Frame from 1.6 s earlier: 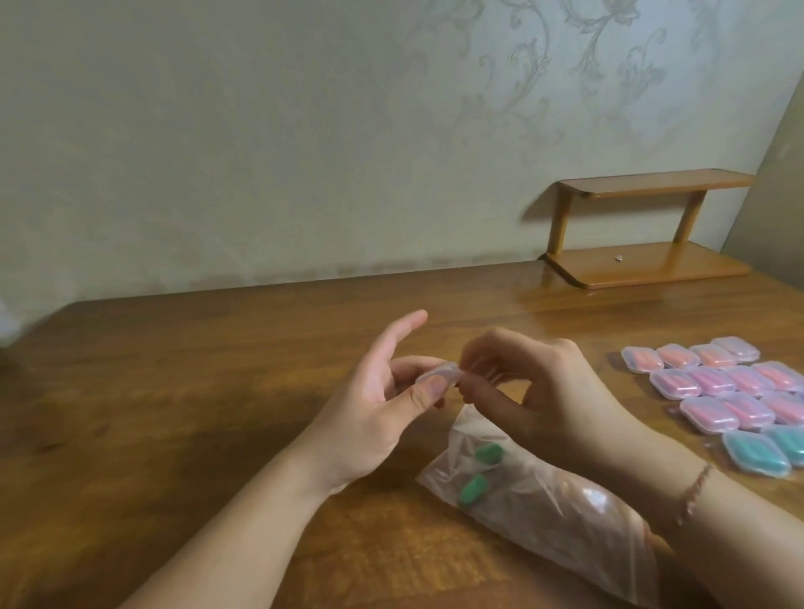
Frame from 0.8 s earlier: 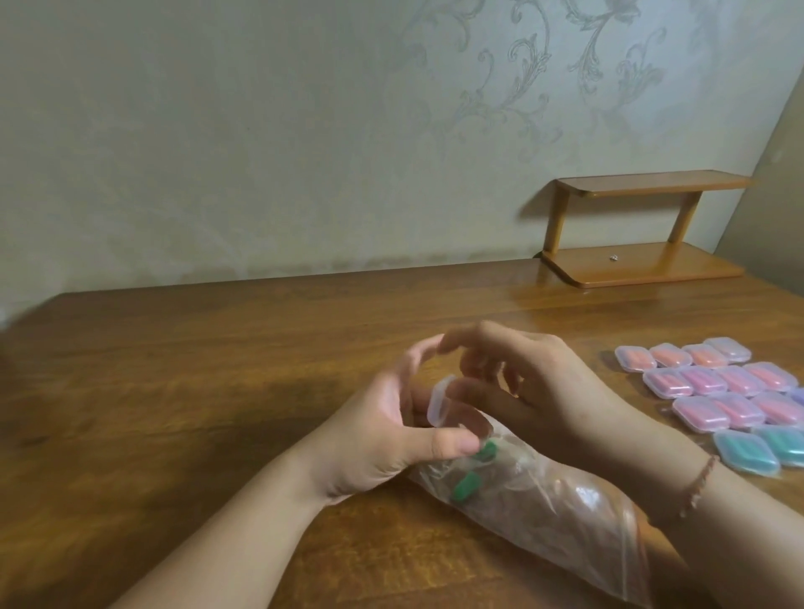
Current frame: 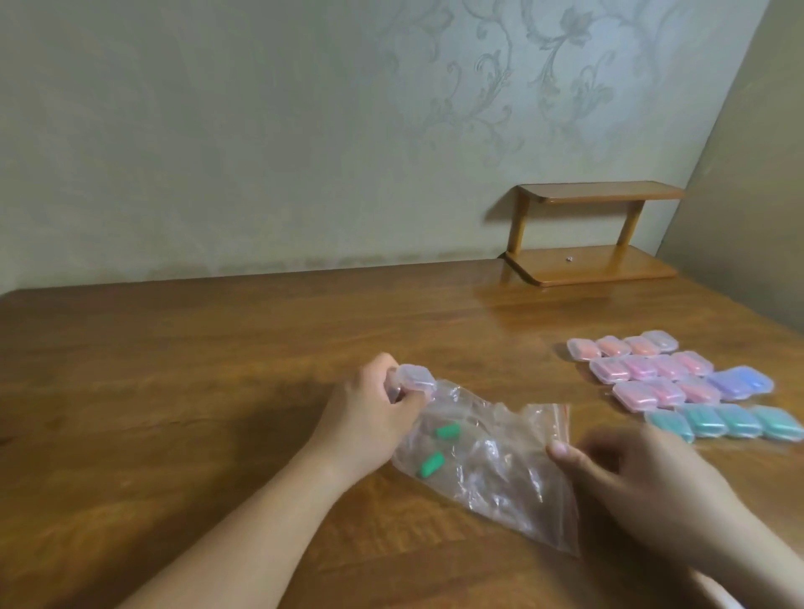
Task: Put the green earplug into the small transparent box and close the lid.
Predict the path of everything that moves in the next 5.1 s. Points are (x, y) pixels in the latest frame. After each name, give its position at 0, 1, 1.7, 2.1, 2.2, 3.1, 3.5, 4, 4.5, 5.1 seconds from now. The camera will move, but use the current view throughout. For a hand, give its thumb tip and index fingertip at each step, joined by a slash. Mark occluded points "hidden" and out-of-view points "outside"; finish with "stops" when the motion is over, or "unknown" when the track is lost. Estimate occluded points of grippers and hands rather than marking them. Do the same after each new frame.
small transparent hinged box: (411, 383) (392, 376) (395, 375) (393, 373) (384, 370) (421, 372) (414, 368) (376, 356) (397, 372) (396, 369)
green foam earplug: (448, 431) (425, 414) (429, 415) (444, 419) (461, 408) (441, 371) (412, 395) (376, 376) (410, 385) (409, 382)
green foam earplug: (431, 465) (431, 433) (433, 435) (436, 437) (432, 442) (469, 435) stops
clear plastic zip bag: (492, 462) (455, 391) (453, 396) (450, 397) (456, 396) (508, 400) (508, 400) (508, 400) (501, 406) (492, 407)
left hand: (425, 379)/(393, 396) (426, 414)/(407, 363) (431, 421)/(404, 361) (426, 416)/(406, 365) (419, 388)/(391, 373) (406, 349)/(473, 383) (404, 351)/(471, 376) (363, 340)/(412, 344) (388, 351)/(436, 363) (386, 348)/(433, 361)
right hand: (550, 441)/(566, 463) (485, 415)/(474, 409) (447, 422)/(452, 410) (449, 424)/(443, 405) (465, 418)/(458, 399) (452, 392)/(441, 373) (427, 419)/(408, 396) (554, 414)/(546, 399) (478, 441)/(474, 417) (481, 425)/(473, 391)

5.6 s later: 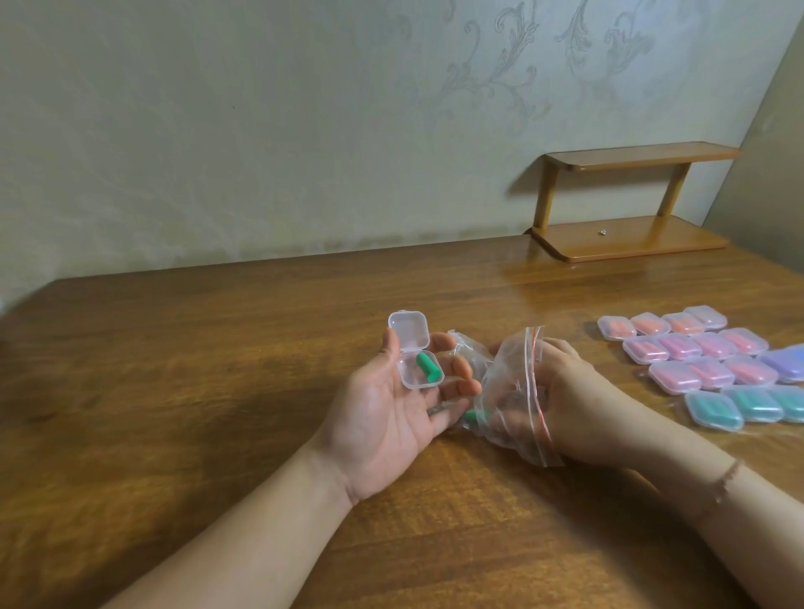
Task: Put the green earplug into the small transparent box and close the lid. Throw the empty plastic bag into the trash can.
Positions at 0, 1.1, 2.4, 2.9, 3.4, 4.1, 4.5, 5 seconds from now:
small transparent hinged box: (415, 350) (416, 337) (454, 370) (529, 356) outside outside stops
green foam earplug: (428, 367) (436, 350) hidden hidden hidden hidden hidden hidden
green foam earplug: (471, 416) (479, 322) hidden hidden hidden hidden hidden hidden
clear plastic zip bag: (509, 396) (524, 395) (524, 395) (524, 395) (524, 395) (524, 395) (515, 388) (454, 311)
left hand: (403, 327)/(456, 342) (404, 321)/(462, 322) (459, 358)/(497, 340) (543, 394)/(535, 275) outside (754, 298)/(722, 287) (458, 337)/(445, 360) (368, 274)/(366, 278)
right hand: (486, 418)/(478, 396) (476, 344)/(486, 311) (470, 379)/(467, 364) (542, 359)/(527, 317) outside outside (538, 321)/(549, 358) (522, 273)/(531, 249)

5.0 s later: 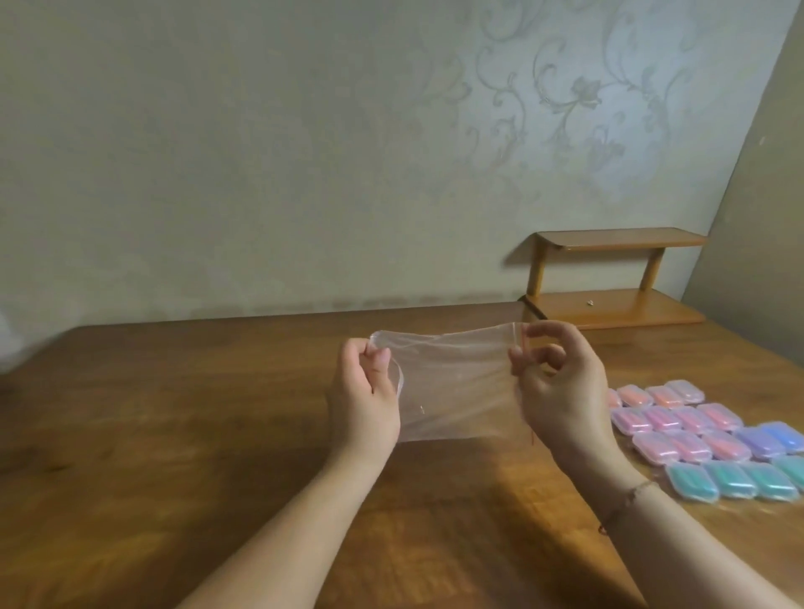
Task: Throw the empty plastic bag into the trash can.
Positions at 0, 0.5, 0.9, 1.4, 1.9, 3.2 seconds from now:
clear plastic zip bag: (455, 384) (449, 400) (480, 476) (472, 381) (470, 412) outside
left hand: (378, 344)/(376, 347) (375, 345)/(391, 367) (477, 383)/(474, 393) (440, 366)/(420, 333) (431, 390)/(436, 376) outside
right hand: (515, 349)/(523, 329) (513, 362)/(518, 323) (521, 372)/(509, 322) (495, 369)/(537, 308) (494, 408)/(502, 361) outside

